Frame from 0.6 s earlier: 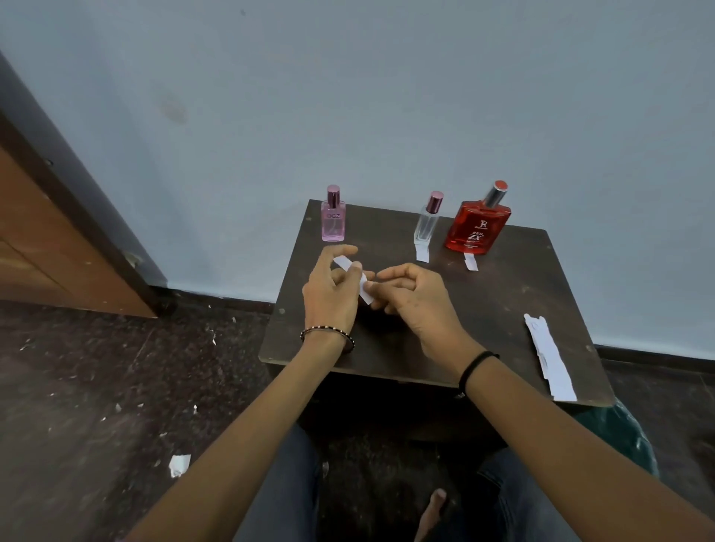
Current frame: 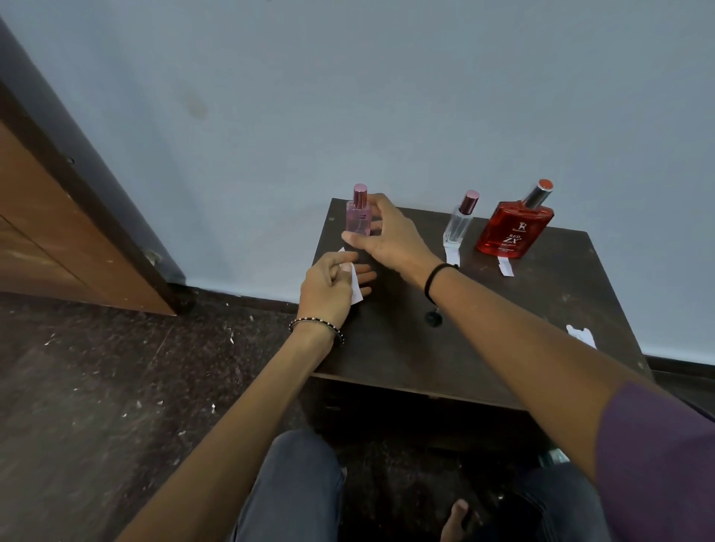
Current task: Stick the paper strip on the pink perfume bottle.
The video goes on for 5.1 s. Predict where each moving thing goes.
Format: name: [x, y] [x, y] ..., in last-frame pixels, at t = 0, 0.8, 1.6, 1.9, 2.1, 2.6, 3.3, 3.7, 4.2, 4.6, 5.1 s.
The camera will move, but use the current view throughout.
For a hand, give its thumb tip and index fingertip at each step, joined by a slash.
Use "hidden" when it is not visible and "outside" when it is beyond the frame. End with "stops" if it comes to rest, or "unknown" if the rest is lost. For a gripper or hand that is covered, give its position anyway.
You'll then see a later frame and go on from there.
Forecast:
pink perfume bottle: [357, 220] [504, 356] [594, 446] [593, 425] [563, 399] [553, 390] [570, 407] [561, 397] [578, 346] [614, 274] [587, 239]
pink perfume cap: [360, 194] [509, 302] [548, 349] [542, 348] [535, 344] [538, 343] [525, 341] [560, 354] [586, 300] [626, 232] [609, 210]
short white paper strip: [352, 280] [454, 318] [506, 359] [513, 359] [515, 359] [524, 354] hidden hidden [525, 321] [550, 287] [563, 270]
left hand: [343, 266]/[354, 257] [471, 269]/[473, 298] [531, 307]/[529, 330] [519, 309]/[527, 332] [518, 306]/[522, 328] [521, 305]/[526, 327] [515, 304]/[514, 322] [542, 314]/[533, 332] [521, 298]/[543, 301] [554, 296]/[540, 283] [563, 273]/[567, 276]
right hand: [344, 235]/[359, 206] [478, 324]/[469, 322] [544, 403]/[514, 382] [536, 406]/[543, 340] [525, 386]/[532, 334] [523, 375]/[532, 328] [546, 375]/[533, 377] [551, 371]/[543, 353] [567, 326]/[564, 309] [604, 266]/[608, 251] [584, 237]/[589, 224]

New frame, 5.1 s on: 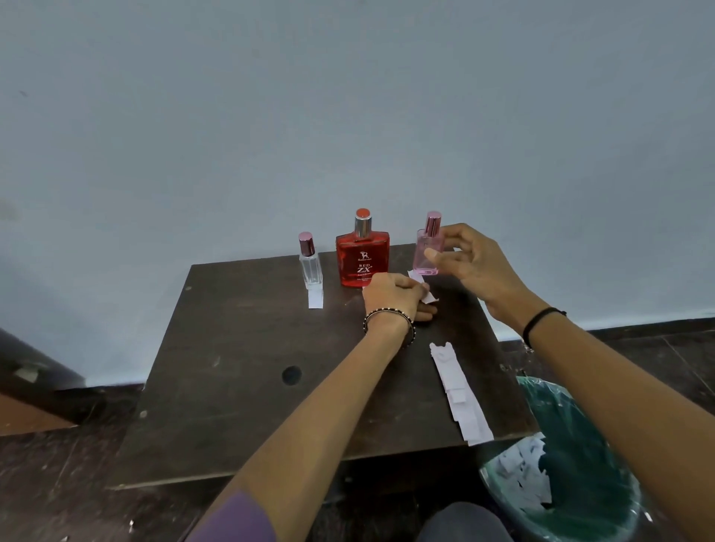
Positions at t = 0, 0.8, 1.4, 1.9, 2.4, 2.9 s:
stack of long white paper strips: [460, 393] [460, 393] [460, 393] [475, 395] [468, 391] [277, 437]
left hand: [424, 289]/[426, 292] [420, 281]/[424, 283] [407, 335]/[412, 325] [435, 405]/[445, 381] [437, 417]/[441, 376] [248, 430]/[266, 399]
right hand: [425, 251]/[432, 236] [426, 270]/[433, 246] [450, 327]/[460, 305] [464, 409]/[468, 385] [452, 402]/[464, 379] [275, 435]/[276, 421]

